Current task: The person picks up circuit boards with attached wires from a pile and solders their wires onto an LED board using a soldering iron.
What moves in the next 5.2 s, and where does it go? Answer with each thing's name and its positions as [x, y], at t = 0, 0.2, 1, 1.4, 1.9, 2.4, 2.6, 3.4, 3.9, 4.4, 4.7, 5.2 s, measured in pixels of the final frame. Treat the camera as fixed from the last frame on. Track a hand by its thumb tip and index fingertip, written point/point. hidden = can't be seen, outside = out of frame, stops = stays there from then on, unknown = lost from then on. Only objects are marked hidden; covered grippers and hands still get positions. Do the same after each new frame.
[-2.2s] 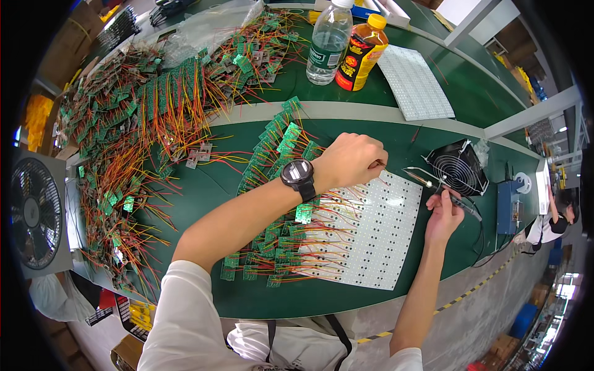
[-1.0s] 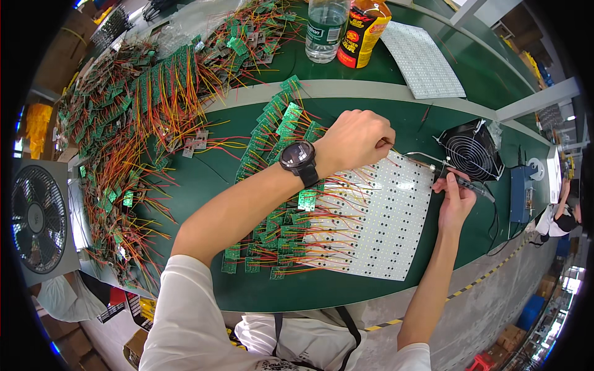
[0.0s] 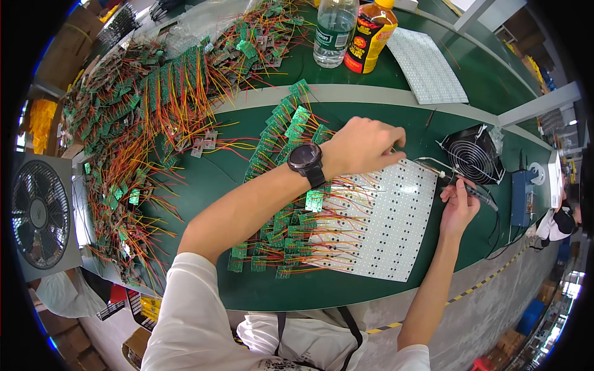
soldering iron: [465, 187] [467, 189] [463, 188] [462, 187] [461, 186] [461, 186] [464, 186] [458, 227] stops
white LED board panel: [384, 221] [384, 221] [384, 221] [384, 221] [384, 221] [384, 221] [384, 221] [384, 221] [372, 219] [375, 240] stops
small green wired circuit board: hidden hidden [349, 126] [349, 125] [350, 126] [349, 127] [350, 126] [351, 138] [352, 146] stops
left hand: [398, 157]/[394, 148] [400, 172]/[395, 158] [392, 158]/[392, 157] [392, 158]/[392, 156] [392, 158]/[392, 157] [392, 158]/[391, 157] [392, 158]/[392, 157] [400, 170]/[405, 149] [390, 298]/[396, 257] [311, 245]/[319, 239] [219, 137]/[209, 128] [214, 147]/[207, 131]
right hand: [460, 180]/[458, 175] [463, 182]/[459, 176] [459, 181]/[455, 176] [455, 181]/[452, 175] [454, 181]/[451, 175] [454, 180]/[451, 175] [459, 182]/[455, 175] [457, 224]/[454, 217] [454, 218]/[450, 213] stops

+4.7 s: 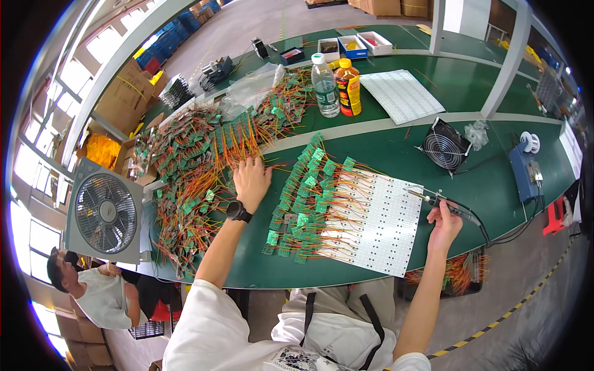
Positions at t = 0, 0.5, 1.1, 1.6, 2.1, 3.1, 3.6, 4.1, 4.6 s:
soldering iron: [450, 206] [449, 206] [448, 205] [450, 206] [454, 209] [458, 209] [458, 202] [449, 189] [448, 191]
small green wired circuit board: [259, 169] [257, 169] [259, 166] [313, 186] [368, 162] hidden hidden hidden hidden
left hand: [266, 169]/[259, 163] [262, 176]/[257, 166] [253, 158]/[268, 156] [313, 186]/[316, 191] [381, 158]/[385, 160] [384, 170]/[386, 170] [384, 178]/[379, 178] [384, 184]/[381, 182] [381, 183]/[381, 181]

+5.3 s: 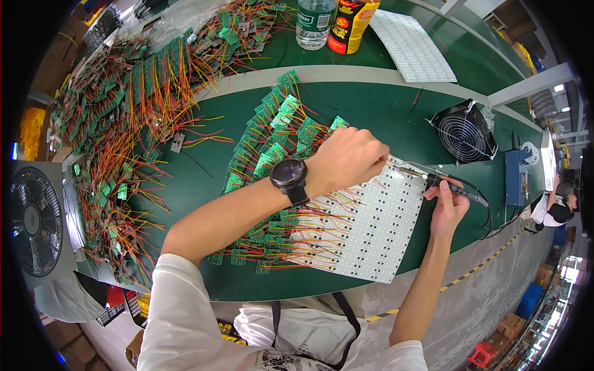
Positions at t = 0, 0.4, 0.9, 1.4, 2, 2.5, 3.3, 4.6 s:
left hand: [376, 162]/[375, 159] [377, 163]/[375, 158] [382, 160]/[378, 154] [384, 169]/[380, 163] [387, 167]/[383, 162] [387, 165]/[382, 161] [385, 163]/[381, 159] [384, 169]/[389, 152]

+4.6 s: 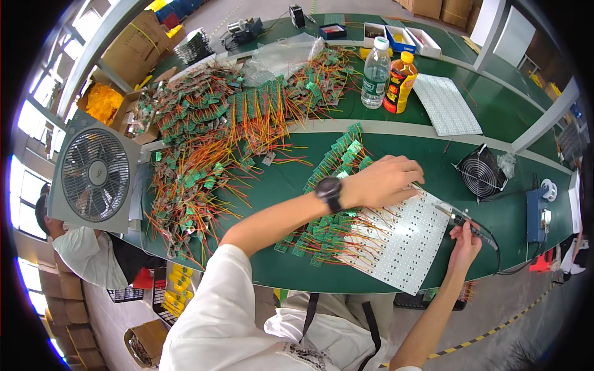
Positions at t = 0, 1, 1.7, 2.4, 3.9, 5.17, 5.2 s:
small green wired circuit board: [269, 158] [266, 166] [287, 225] [379, 178] hidden hidden hidden
left hand: [414, 194]/[419, 182] [262, 162]/[262, 168] [282, 217]/[287, 217] [398, 177]/[401, 174] [412, 196]/[409, 195] stops

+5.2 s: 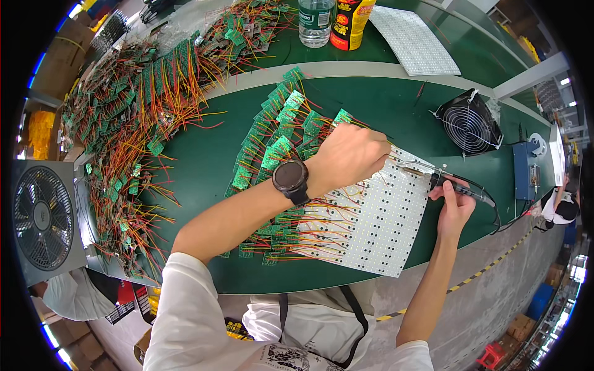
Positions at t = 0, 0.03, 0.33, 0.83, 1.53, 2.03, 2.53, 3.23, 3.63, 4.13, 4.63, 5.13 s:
soldering iron: [456, 186] [456, 186] [456, 186] [462, 187] [459, 188] [457, 187] [456, 188] [455, 187] [460, 189] [459, 207] [451, 203] [451, 203]
small green wired circuit board: [156, 147] [156, 147] [156, 147] [156, 147] [156, 147] [156, 147] [156, 147] [156, 147] [156, 147] [156, 147] [152, 153] [148, 160]
left hand: [381, 156]/[378, 154] [381, 156]/[378, 154] [382, 156]/[377, 153] [391, 167]/[385, 160] [383, 165]/[381, 161] [382, 166]/[382, 162] [382, 166]/[381, 162] [381, 166]/[379, 162] [380, 166]/[378, 162] [380, 171]/[399, 155] [155, 145]/[148, 146] [157, 161]/[148, 149]
right hand: [447, 182]/[446, 175] [447, 182]/[446, 175] [447, 182]/[447, 173] [457, 182]/[454, 174] [454, 184]/[452, 176] [448, 186]/[448, 176] [447, 184]/[447, 176] [447, 184]/[446, 175] [454, 184]/[452, 175] [458, 204]/[456, 196] [449, 197]/[446, 191] [445, 196]/[442, 189]

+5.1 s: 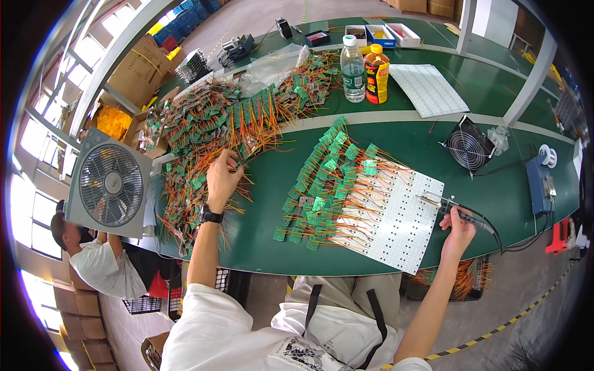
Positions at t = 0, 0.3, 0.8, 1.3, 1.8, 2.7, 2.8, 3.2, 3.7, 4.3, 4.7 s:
soldering iron: [461, 214] [462, 215] [462, 216] [466, 219] [470, 195] [463, 199] [462, 199] [462, 199] [467, 198] [469, 200] hidden
small green wired circuit board: [234, 166] [238, 173] [301, 188] [386, 175] hidden hidden hidden hidden hidden hidden hidden
left hand: [240, 168]/[235, 158] [240, 173]/[234, 151] [296, 188]/[296, 185] [403, 176]/[404, 174] [396, 187]/[396, 185] [395, 183]/[394, 182] [394, 182]/[393, 182] [394, 183]/[392, 183] [395, 183]/[393, 183] [396, 185]/[394, 181] [408, 190]/[408, 183]

